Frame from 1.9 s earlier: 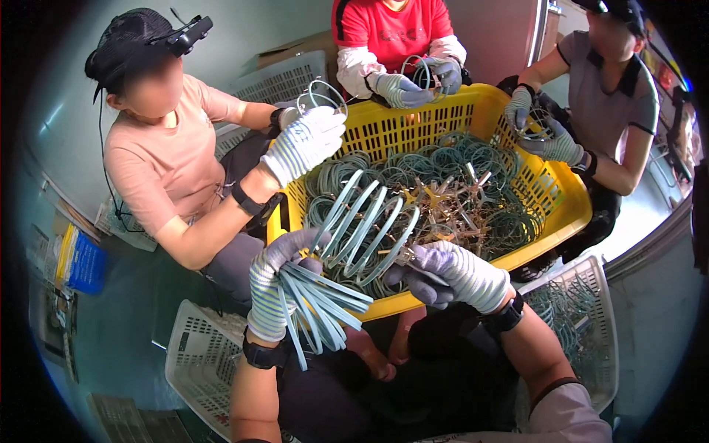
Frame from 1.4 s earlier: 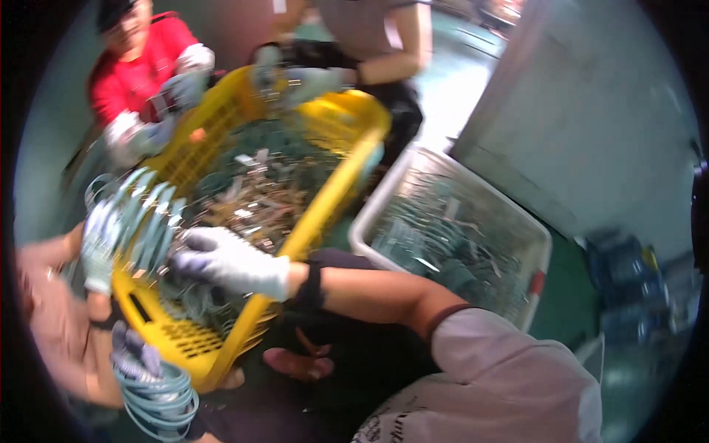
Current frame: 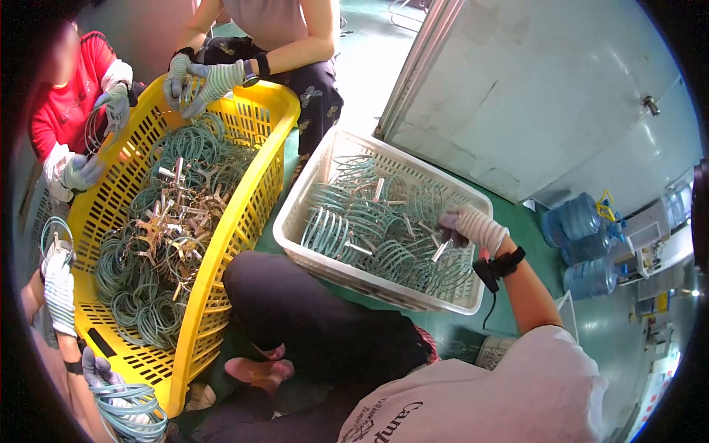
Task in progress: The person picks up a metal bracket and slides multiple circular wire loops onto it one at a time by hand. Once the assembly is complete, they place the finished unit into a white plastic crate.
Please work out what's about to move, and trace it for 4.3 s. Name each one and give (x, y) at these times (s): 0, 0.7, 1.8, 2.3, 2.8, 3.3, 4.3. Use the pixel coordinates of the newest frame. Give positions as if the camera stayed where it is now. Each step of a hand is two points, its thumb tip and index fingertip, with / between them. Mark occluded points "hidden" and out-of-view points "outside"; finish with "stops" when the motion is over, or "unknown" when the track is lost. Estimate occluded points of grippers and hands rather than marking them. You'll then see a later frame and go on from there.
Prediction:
bunch of light blue wire loops: (131, 412) (141, 403) (147, 422) (209, 380) (190, 366) (157, 408) (145, 401)
metal bracket filled with loops: (430, 219) (411, 234) stops
metal bracket filled with loops: (357, 177) (362, 176) (345, 146) (135, 273) (114, 276) (136, 300) (139, 298)
left hand: (87, 297)/(82, 288) (185, 317)/(194, 310) (113, 390)/(120, 384) (178, 344)/(174, 321) (157, 339)/(151, 321) (121, 379)/(110, 369) (113, 370)/(98, 359)
right hand: (440, 227)/(441, 232) (377, 160)/(373, 155) (367, 141)/(364, 136) (151, 283)/(143, 272) (137, 324)/(131, 324) (148, 314)/(146, 313) (157, 312)/(159, 315)

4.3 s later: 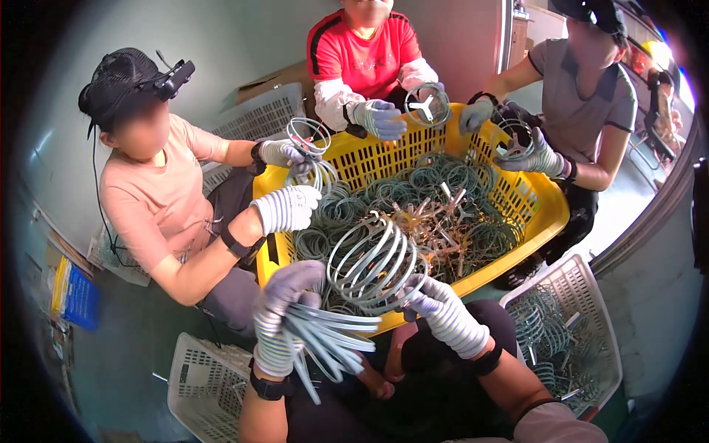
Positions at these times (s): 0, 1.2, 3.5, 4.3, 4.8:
bunch of light blue wire loops: (329, 339) (278, 326) (226, 430) (214, 433) outside
left hand: (319, 293)/(318, 276) (261, 290)/(275, 271) (227, 417)/(227, 410) (214, 429)/(213, 420) (150, 427)/(155, 417)
right hand: (408, 292)/(397, 293) (405, 287)/(393, 292) (435, 229)/(417, 231) (434, 233)/(417, 236) (424, 246)/(407, 255)

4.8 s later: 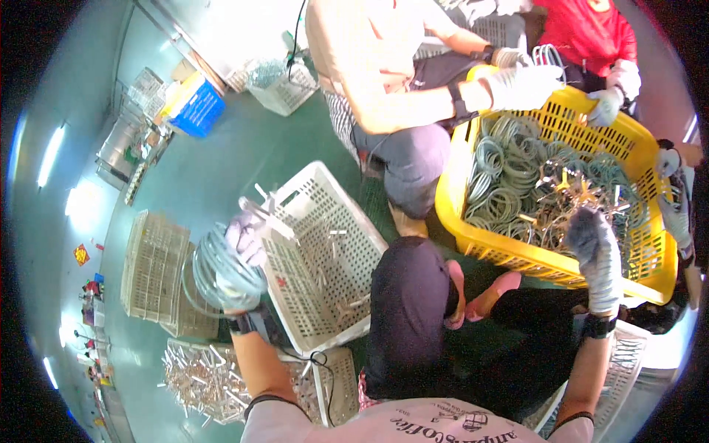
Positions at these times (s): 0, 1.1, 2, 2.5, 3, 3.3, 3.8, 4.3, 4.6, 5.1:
bunch of light blue wire loops: (224, 274) (518, 226) (465, 197) (441, 174) (496, 222) (497, 206) (485, 217) (487, 231) (474, 207) (451, 189)
three-pronged metal bracket: (269, 214) (573, 210) (600, 203) (566, 205) (580, 231) (577, 251) (538, 257) (580, 202) (594, 200) (590, 208)
single light blue wire loop: hidden hidden (546, 186) (510, 145) (522, 180) (518, 163) (529, 169) (542, 193) (559, 188) (531, 164)
left hand: (233, 225)/(248, 218) (522, 190)/(539, 178) (504, 163)/(514, 166) (466, 129)/(488, 138) (502, 173)/(501, 175) (502, 162)/(503, 171) (512, 167)/(512, 171) (511, 165)/(518, 168) (509, 152)/(526, 164) (498, 146)/(504, 157)
right hand: (601, 216)/(585, 213) (561, 219)/(549, 215) (585, 204)/(572, 207) (570, 227)/(575, 200) (567, 225)/(556, 218) (550, 234)/(553, 219) (527, 265)/(523, 213) (567, 214)/(560, 199) (587, 202)/(575, 195) (580, 213)/(583, 188)

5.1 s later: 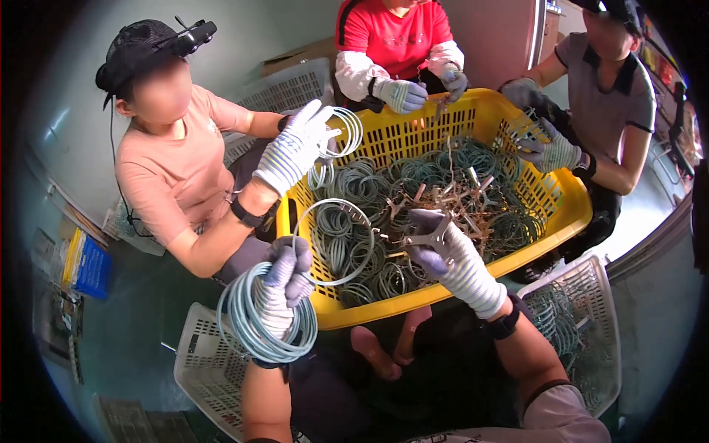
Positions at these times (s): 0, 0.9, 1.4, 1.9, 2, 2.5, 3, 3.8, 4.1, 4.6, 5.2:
bunch of light blue wire loops: (266, 316) (316, 327) (320, 324) (334, 313) (333, 315) (349, 314) (370, 326) (372, 322) (360, 311) (358, 309) (357, 302)
three-pronged metal bracket: (427, 236) (402, 238) (397, 240) (398, 232) (398, 232) (402, 232) (397, 226) (397, 230) (376, 247) (388, 233) (433, 230)
single light blue wire loop: (333, 241) (349, 240) (346, 232) (350, 223) (350, 224) (357, 217) (373, 217) (395, 223) (382, 226) (395, 229) (433, 228)
left hand: (288, 250)/(305, 251) (326, 293)/(327, 269) (313, 284)/(316, 257) (331, 276)/(325, 249) (323, 276)/(314, 243) (332, 271)/(308, 233) (360, 285)/(362, 244) (374, 280)/(348, 244) (367, 281)/(337, 221) (361, 279)/(340, 241) (346, 264)/(342, 235)
right hand: (415, 252)/(411, 220) (415, 253)/(409, 230) (414, 248)/(408, 220) (416, 245)/(413, 216) (415, 246)/(413, 217) (415, 251)/(414, 223) (401, 260)/(396, 251) (402, 247)/(390, 254) (403, 260)/(384, 281) (400, 251)/(397, 261) (410, 251)/(399, 267)

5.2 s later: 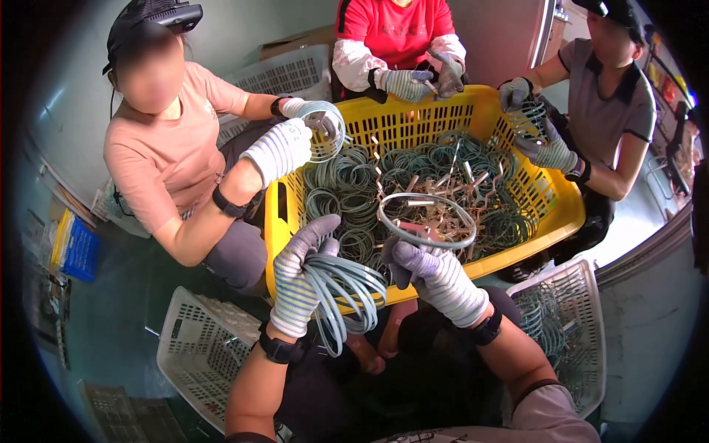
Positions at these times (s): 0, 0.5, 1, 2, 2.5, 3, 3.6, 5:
bunch of light blue wire loops: (345, 292) (330, 301) (279, 309) (276, 315) (341, 331) (350, 322) (348, 297) (342, 296)
three-pronged metal bracket: (427, 221) (409, 218) (439, 201) (387, 233) (388, 228) (391, 224) (382, 229) (389, 224)
single light blue wire loop: (427, 220) (411, 221) (446, 204) (390, 236) (388, 229) stops
single light blue wire loop: hidden (359, 264) (370, 234) (336, 225) (351, 219) (379, 210) (375, 207) (379, 212)
left hand: (335, 253)/(332, 222) (316, 248)/(318, 223) (299, 233)/(350, 246) (300, 258)/(325, 249) (348, 285)/(359, 245) (356, 279)/(356, 236) (339, 263)/(334, 223) (332, 261)/(331, 230)
right hand: (403, 242)/(390, 258) (406, 244)/(406, 276) (431, 222)/(411, 238) (408, 255)/(407, 234) (398, 253)/(397, 233) (409, 238)/(400, 266) (402, 240)/(381, 263) (406, 245)/(386, 268)

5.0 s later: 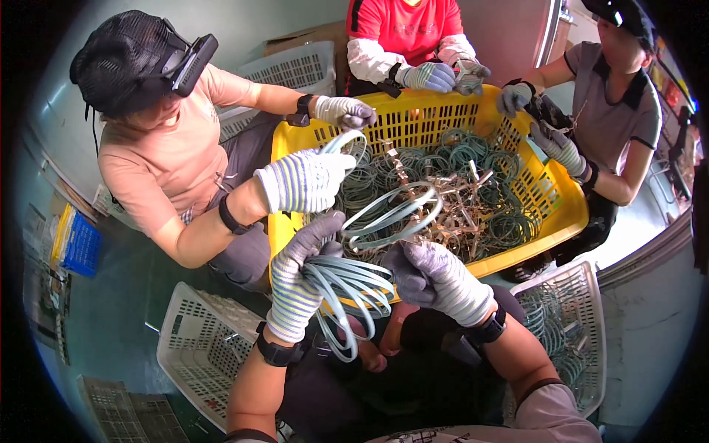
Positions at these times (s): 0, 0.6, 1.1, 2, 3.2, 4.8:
bunch of light blue wire loops: (348, 295) (341, 299) (293, 316) (307, 313) (322, 306) (346, 304)
three-pronged metal bracket: (399, 221) (432, 213) (455, 206) (392, 235) (396, 230) (437, 241)
single light blue wire loop: (397, 225) (434, 214) (456, 209) (395, 236) (404, 235) (434, 243)
single light blue wire loop: (389, 209) (434, 199) (458, 192) (380, 230) (388, 224) (436, 230)
single light blue wire loop: hidden (364, 247) (378, 235) (339, 215) (366, 214) (437, 219)
left hand: (338, 259)/(338, 226) (319, 239)/(321, 214) (319, 238)/(346, 236) (324, 267)/(329, 227) (325, 276)/(318, 225) (336, 252)/(343, 229)
right hand: (416, 243)/(394, 267) (413, 236)/(401, 246) (428, 223)/(412, 229) (405, 258)/(409, 239) (423, 240)/(416, 255) (399, 272)/(391, 261)

